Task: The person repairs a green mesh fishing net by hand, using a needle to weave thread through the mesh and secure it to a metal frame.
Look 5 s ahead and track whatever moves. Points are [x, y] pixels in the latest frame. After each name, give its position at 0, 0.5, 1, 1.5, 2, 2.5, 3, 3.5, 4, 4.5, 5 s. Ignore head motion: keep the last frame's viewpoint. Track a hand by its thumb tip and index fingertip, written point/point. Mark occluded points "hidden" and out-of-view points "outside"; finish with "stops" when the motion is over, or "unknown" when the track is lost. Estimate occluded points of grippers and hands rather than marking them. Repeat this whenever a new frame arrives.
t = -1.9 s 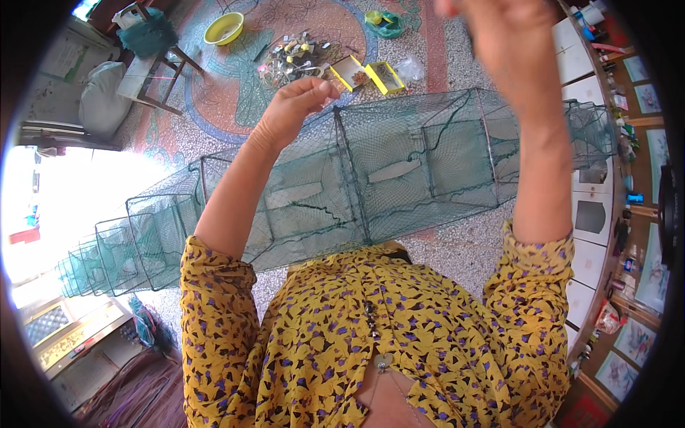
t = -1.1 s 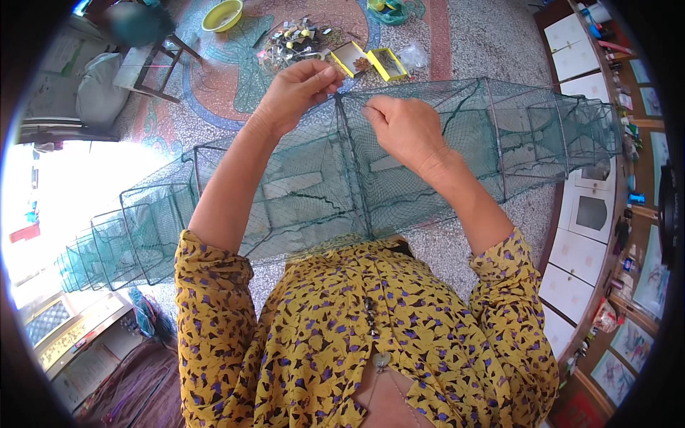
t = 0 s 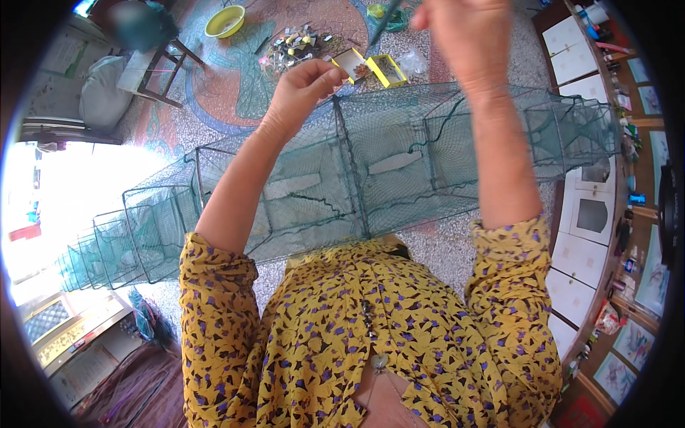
dark green netting needle: [384, 24] [557, 34] [482, 54] [414, 82] [365, 107] [413, 15] [523, 41] [458, 65] [408, 88] [374, 107] [480, 18]
left hand: [338, 71]/[342, 75] [360, 82]/[360, 85] [349, 54]/[351, 62] [345, 61]/[347, 68] [348, 60]/[348, 69] [351, 66]/[354, 67] [367, 70]/[368, 76] [361, 50]/[363, 61] [361, 67]/[363, 72] [357, 49]/[360, 57] [366, 64]/[368, 65]

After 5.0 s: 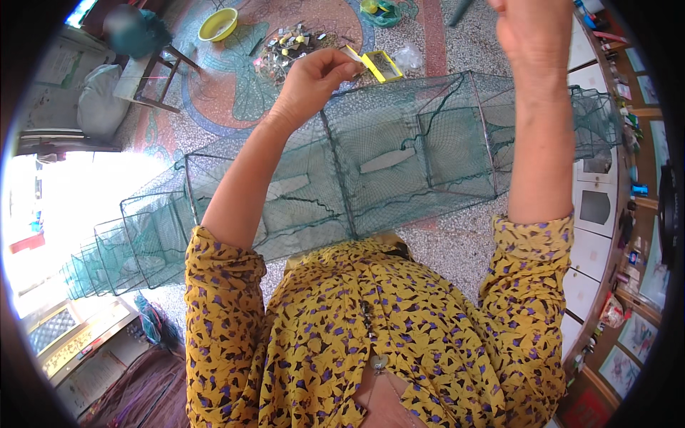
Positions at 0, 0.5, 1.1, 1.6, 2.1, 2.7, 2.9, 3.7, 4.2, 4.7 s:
dark green netting needle: [461, 12] [493, 47] hidden hidden [368, 81] [467, 29] [470, 60] [401, 91] [371, 107] [383, 17]
left hand: [352, 67]/[354, 67] [364, 64]/[364, 71] [354, 51]/[357, 60] [360, 70]/[357, 76] [348, 51]/[354, 57] [376, 73]/[377, 71] [372, 60]/[369, 67] [356, 64]/[357, 70] [350, 49]/[350, 57] [351, 54]/[355, 52]

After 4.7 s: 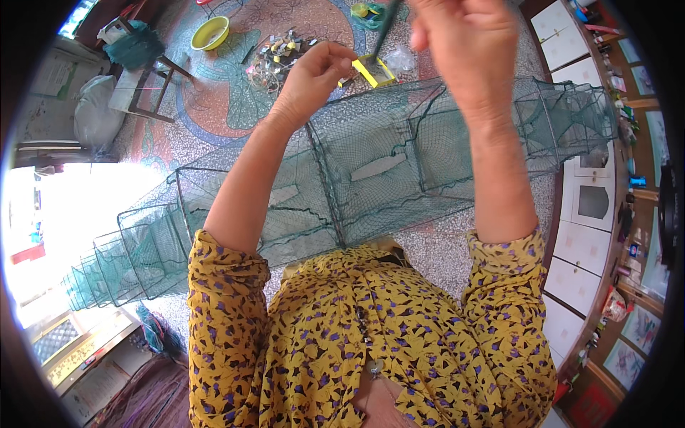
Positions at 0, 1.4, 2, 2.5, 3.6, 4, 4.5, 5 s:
dark green netting needle: [385, 29] hidden [367, 88] [493, 70] hidden hidden [356, 71] [576, 26]
left hand: [352, 63]/[355, 61] [360, 73]/[361, 78] [353, 59]/[356, 63] [381, 88]/[377, 90] [357, 60]/[361, 66] [362, 69]/[362, 76] [353, 57]/[356, 63] [388, 71]/[391, 75]
right hand: outside [372, 99]/[381, 107] [365, 56]/[369, 57] [456, 61]/[461, 58] [391, 100]/[395, 92] [374, 85]/[378, 78] [333, 50]/[340, 41] unknown

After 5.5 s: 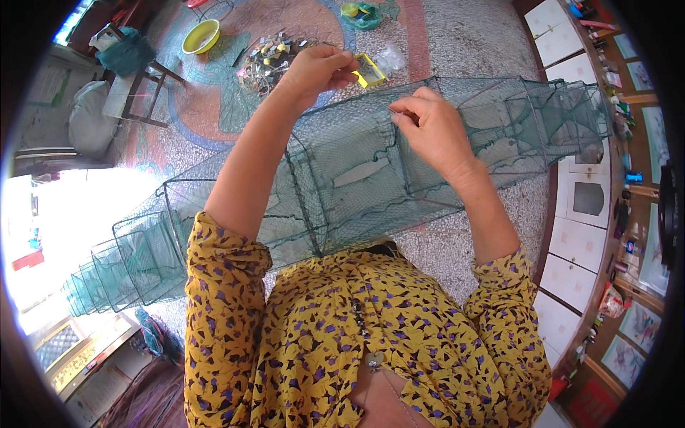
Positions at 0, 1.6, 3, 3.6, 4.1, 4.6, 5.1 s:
dark green netting needle: hidden [504, 2] hidden [391, 27] [491, 68] hidden hidden
left hand: [348, 52]/[354, 62] [382, 84]/[384, 83] [367, 70]/[365, 78] [371, 84]/[377, 76] [376, 63]/[376, 71] [367, 55]/[370, 62] [378, 69]/[378, 77]

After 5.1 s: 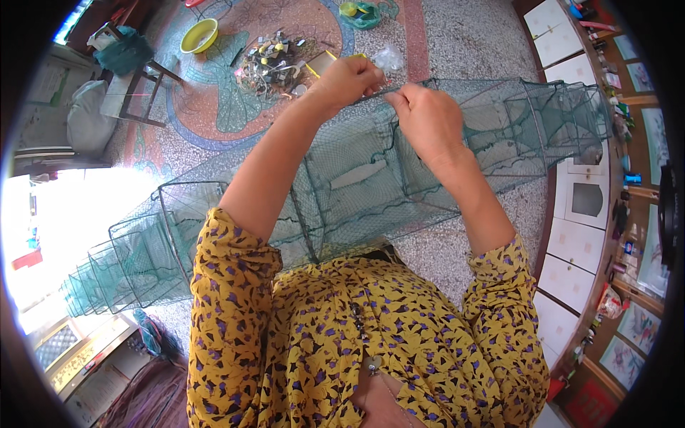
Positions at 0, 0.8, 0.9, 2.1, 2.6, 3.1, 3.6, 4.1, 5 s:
dark green netting needle: hidden [474, 15] [473, 17] hidden [403, 120] [421, 19] [467, 112] [435, 101] [392, 89]
left hand: [381, 71]/[380, 78] [378, 69]/[382, 71] [378, 70]/[382, 72] [383, 79]/[381, 88] [375, 55]/[378, 65] [393, 81]/[400, 81] [385, 63]/[387, 72] [386, 66]/[388, 73] [376, 67]/[379, 74]
right hand: [388, 95]/[401, 99] outside outside [390, 102]/[402, 105] [382, 73]/[394, 77] outside [438, 55]/[432, 61] [405, 109]/[413, 115] [386, 52]/[393, 56]

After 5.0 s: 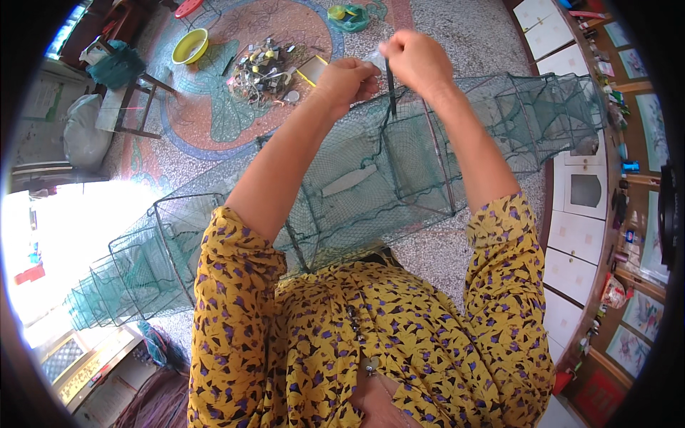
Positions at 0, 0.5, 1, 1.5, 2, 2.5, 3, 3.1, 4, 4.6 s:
dark green netting needle: [391, 86] [447, 24] [465, 151] hidden hidden hidden [395, 108] [395, 55] [425, 109] [442, 149]
left hand: [373, 65]/[376, 72] [399, 78]/[404, 80] [381, 65]/[385, 71] [391, 71]/[393, 77] [388, 74]/[392, 79] [386, 77]/[388, 85] [372, 63]/[378, 71] [379, 65]/[382, 71] [383, 66]/[386, 76] [384, 61]/[386, 67]
right hand: [382, 49]/[389, 52] outside [413, 94]/[418, 100] [404, 100]/[413, 104] [405, 108]/[413, 115] [389, 97]/[399, 102] [381, 64]/[393, 67] [392, 17]/[396, 26] [483, 58]/[484, 73] [407, 105]/[416, 108]

